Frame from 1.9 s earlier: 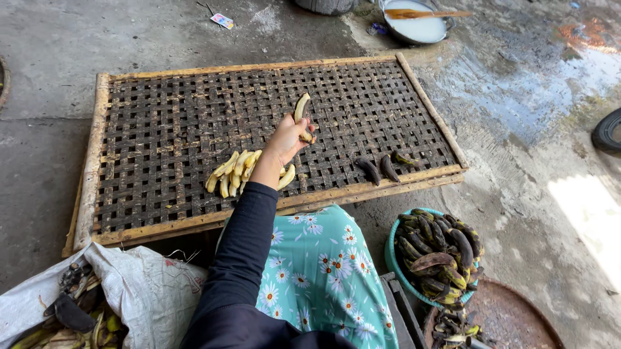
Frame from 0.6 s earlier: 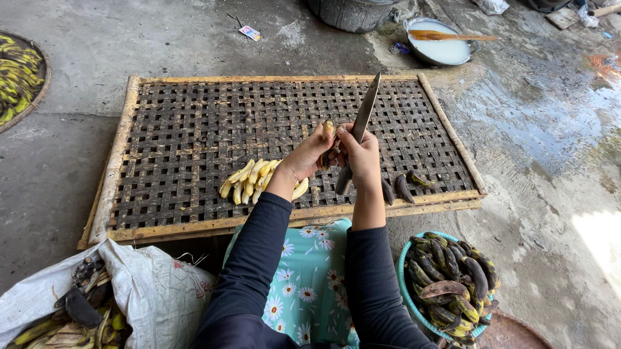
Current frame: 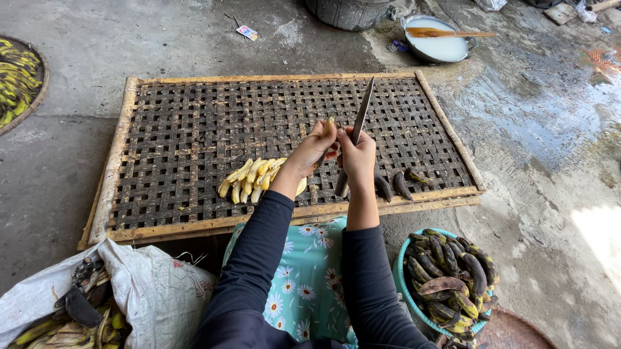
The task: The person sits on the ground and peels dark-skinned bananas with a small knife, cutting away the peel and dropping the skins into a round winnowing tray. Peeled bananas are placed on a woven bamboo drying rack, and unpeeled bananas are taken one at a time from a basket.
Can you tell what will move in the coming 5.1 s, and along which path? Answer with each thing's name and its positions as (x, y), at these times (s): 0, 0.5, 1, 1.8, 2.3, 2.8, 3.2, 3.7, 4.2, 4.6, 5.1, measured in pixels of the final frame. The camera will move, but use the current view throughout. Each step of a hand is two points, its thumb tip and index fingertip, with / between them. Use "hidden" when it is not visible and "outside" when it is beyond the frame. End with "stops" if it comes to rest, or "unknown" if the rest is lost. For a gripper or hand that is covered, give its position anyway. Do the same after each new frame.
kitchen knife with dark handle: (357, 132) (367, 138) (333, 126) (339, 128) (343, 130) (345, 123) (343, 124) (368, 139) (448, 200) (445, 214) (441, 232)
partly peeled banana: (326, 140) (289, 129) (303, 118) (322, 160) (322, 157) (329, 139) (327, 138) (316, 122) (302, 125) (330, 135) (377, 155)
left hand: (329, 127)/(335, 133) (274, 116)/(286, 116) (316, 125)/(305, 112) (324, 155)/(333, 155) (335, 150)/(331, 154) (333, 146)/(332, 138) (334, 144)/(332, 135) (320, 121)/(323, 110) (310, 121)/(309, 116) (325, 129)/(336, 125) (373, 150)/(378, 149)
right hand: (340, 131)/(338, 133) (358, 129)/(355, 131) (318, 139)/(322, 136) (376, 127)/(374, 125) (332, 137)/(334, 131) (342, 130)/(344, 130) (338, 132)/(341, 128) (360, 130)/(356, 134) (442, 192)/(440, 191) outside (421, 230)/(431, 221)

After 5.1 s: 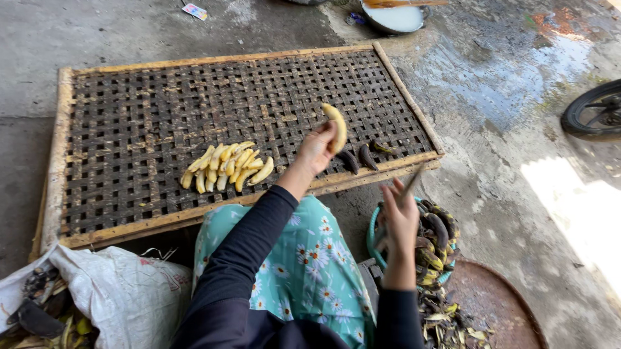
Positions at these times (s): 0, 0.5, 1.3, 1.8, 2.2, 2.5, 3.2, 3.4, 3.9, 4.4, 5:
kitchen knife with dark handle: (404, 194) (455, 229) outside outside (422, 208) (371, 202) (303, 176) (299, 172) (287, 158) (302, 138) (316, 119)
partly peeled banana: (338, 127) (452, 214) outside outside (408, 217) (326, 166) (284, 144) (281, 139) (281, 146) (280, 150) (259, 127)
left hand: (334, 122)/(338, 121) (444, 204)/(449, 201) (562, 309)/(593, 321) (512, 318)/(515, 285) (385, 201)/(401, 213) (318, 151)/(322, 152) (264, 121)/(279, 114) (262, 117)/(276, 115) (261, 120)/(275, 124) (264, 125)/(275, 129) (276, 118)/(276, 113)
right hand: (385, 195)/(394, 185) (439, 215)/(439, 219) outside (509, 345)/outside (394, 219)/(408, 212) (371, 195)/(375, 169) (308, 186)/(305, 160) (306, 183)/(302, 158) (298, 173)/(294, 150) (291, 163)/(286, 139) (303, 117)/(312, 89)

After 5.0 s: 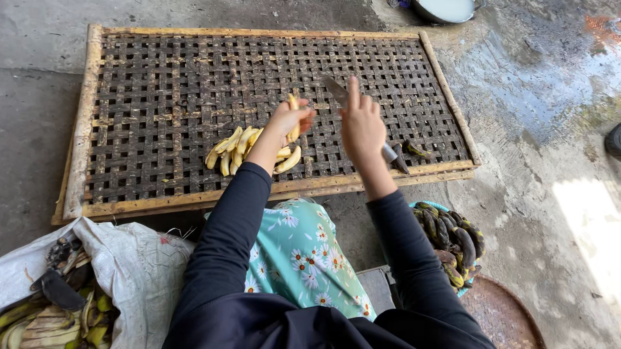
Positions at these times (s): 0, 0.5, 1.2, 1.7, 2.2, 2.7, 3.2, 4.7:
kitchen knife with dark handle: (355, 114) (384, 161) (460, 227) (449, 259) (439, 257) (442, 244) (530, 269) (488, 290)
partly peeled banana: (293, 116) (283, 127) (271, 140) stops
dark-skinned banana: (377, 157) (377, 157) (422, 199) (411, 222) (409, 226) (419, 221) (436, 264) (459, 274)
left hand: (311, 107)/(310, 101) (269, 124)/(270, 110) (436, 204)/(424, 205) (431, 227)/(430, 231) (436, 234)/(431, 233) (437, 238)/(436, 230) (445, 268)/(453, 281) (477, 291)/(481, 274)
right hand: (341, 110)/(356, 81) (376, 166)/(388, 161) (443, 220)/(445, 217) (447, 267)/(468, 249) (433, 262)/(454, 248) (439, 251)/(449, 251) (530, 272)/(524, 273) (481, 298)/(506, 297)

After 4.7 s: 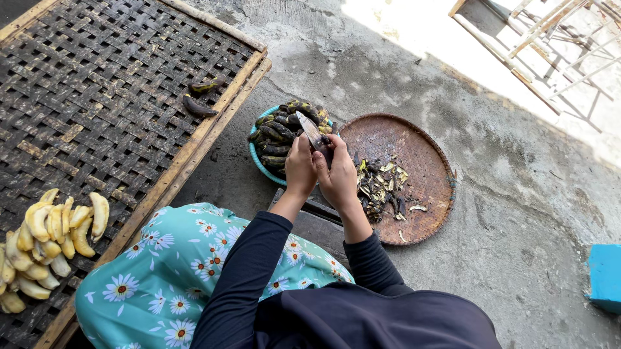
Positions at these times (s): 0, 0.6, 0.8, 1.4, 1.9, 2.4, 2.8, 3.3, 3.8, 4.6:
kitchen knife with dark handle: (318, 142) (334, 155) (352, 152) (343, 146) (334, 141) (335, 134) (342, 133) (382, 149) (404, 151) (324, 146)
dark-skinned banana: (312, 143) (315, 145) (315, 139) (322, 145) (318, 145) (320, 144) (321, 144) (283, 130) (296, 141) (297, 144)
left hand: (321, 147)/(311, 135) (320, 148)/(319, 134) (319, 143)/(312, 128) (319, 144)/(326, 134) (326, 153)/(326, 145) (329, 152)/(328, 144) (327, 150)/(329, 142) (279, 128)/(284, 122) (302, 140)/(287, 126) (296, 135)/(295, 133)
right hand: (318, 153)/(332, 135) (339, 144)/(325, 146) (361, 137)/(350, 142) (349, 153)/(353, 131) (329, 142)/(329, 136) (325, 142)/(326, 134) (331, 131)/(329, 134) (370, 141)/(368, 145) (400, 160)/(406, 160) (315, 145)/(317, 146)

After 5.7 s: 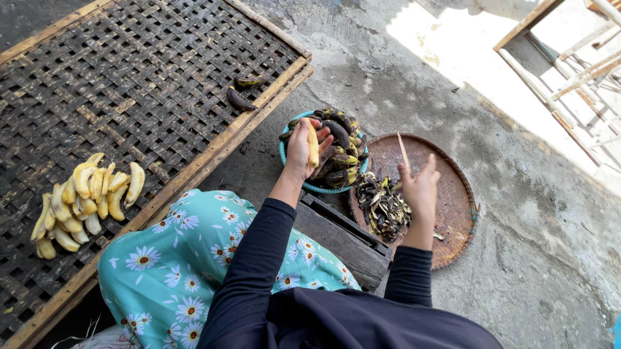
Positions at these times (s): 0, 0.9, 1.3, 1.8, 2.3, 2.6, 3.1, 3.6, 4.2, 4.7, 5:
kitchen knife with dark handle: (407, 165) (282, 170) (261, 145) (239, 119) (220, 96) (238, 94) (256, 103) (291, 111) (345, 123) (390, 170) (373, 163)
dark-skinned banana: (311, 143) (266, 141) (259, 145) (234, 150) (132, 171) (122, 175) (105, 181) stops
dark-skinned banana: (239, 101) (239, 101) (239, 101) (239, 101) (239, 101) (239, 101) (234, 100) (319, 114) (335, 129) (302, 116) (313, 114)
left hand: (301, 120)/(314, 122) (247, 122)/(256, 117) (244, 127)/(250, 123) (214, 133)/(223, 124) (159, 153)/(136, 147) (112, 163)/(108, 165) (178, 125)/(179, 104) (311, 128)/(306, 109) (329, 136)/(331, 125) (306, 116)/(295, 105) (317, 119)/(306, 98)
right hand: (404, 167)/(434, 160) (288, 173)/(279, 149) (276, 164)/(267, 140) (247, 156)/(234, 133) (219, 106)/(227, 80) (238, 106)/(245, 94) (237, 97)/(239, 97) (328, 128)/(333, 106) (345, 130)/(340, 130) (397, 155)/(396, 163) (394, 166)/(393, 157)

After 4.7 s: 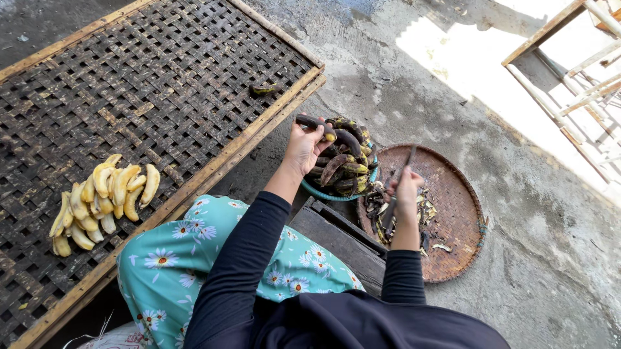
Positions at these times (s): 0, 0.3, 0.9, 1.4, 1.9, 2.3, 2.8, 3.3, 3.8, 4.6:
kitchen knife with dark handle: (401, 180) (384, 173) (340, 152) (420, 158) (412, 168) (345, 156) (360, 153) (401, 171) (354, 136) (360, 143)
dark-skinned banana: (315, 125) (326, 123) (331, 126) (344, 158) (335, 135) (339, 132) (339, 133) (314, 123) (331, 132) (331, 141)
left hand: (320, 125)/(309, 114) (331, 128)/(321, 108) (334, 134)/(334, 106) (341, 157)/(352, 145) (334, 138)/(333, 127) (336, 134)/(332, 124) (335, 134)/(332, 127) (310, 118)/(310, 108) (330, 128)/(330, 120) (340, 135)/(334, 129)
right hand: (408, 166)/(406, 174) (405, 176)/(404, 167) (347, 165)/(343, 143) (423, 144)/(423, 128) (411, 180)/(421, 167) (349, 167)/(355, 134) (364, 141)/(353, 123) (401, 173)/(408, 171) (342, 137)/(342, 133) (352, 136)/(345, 143)

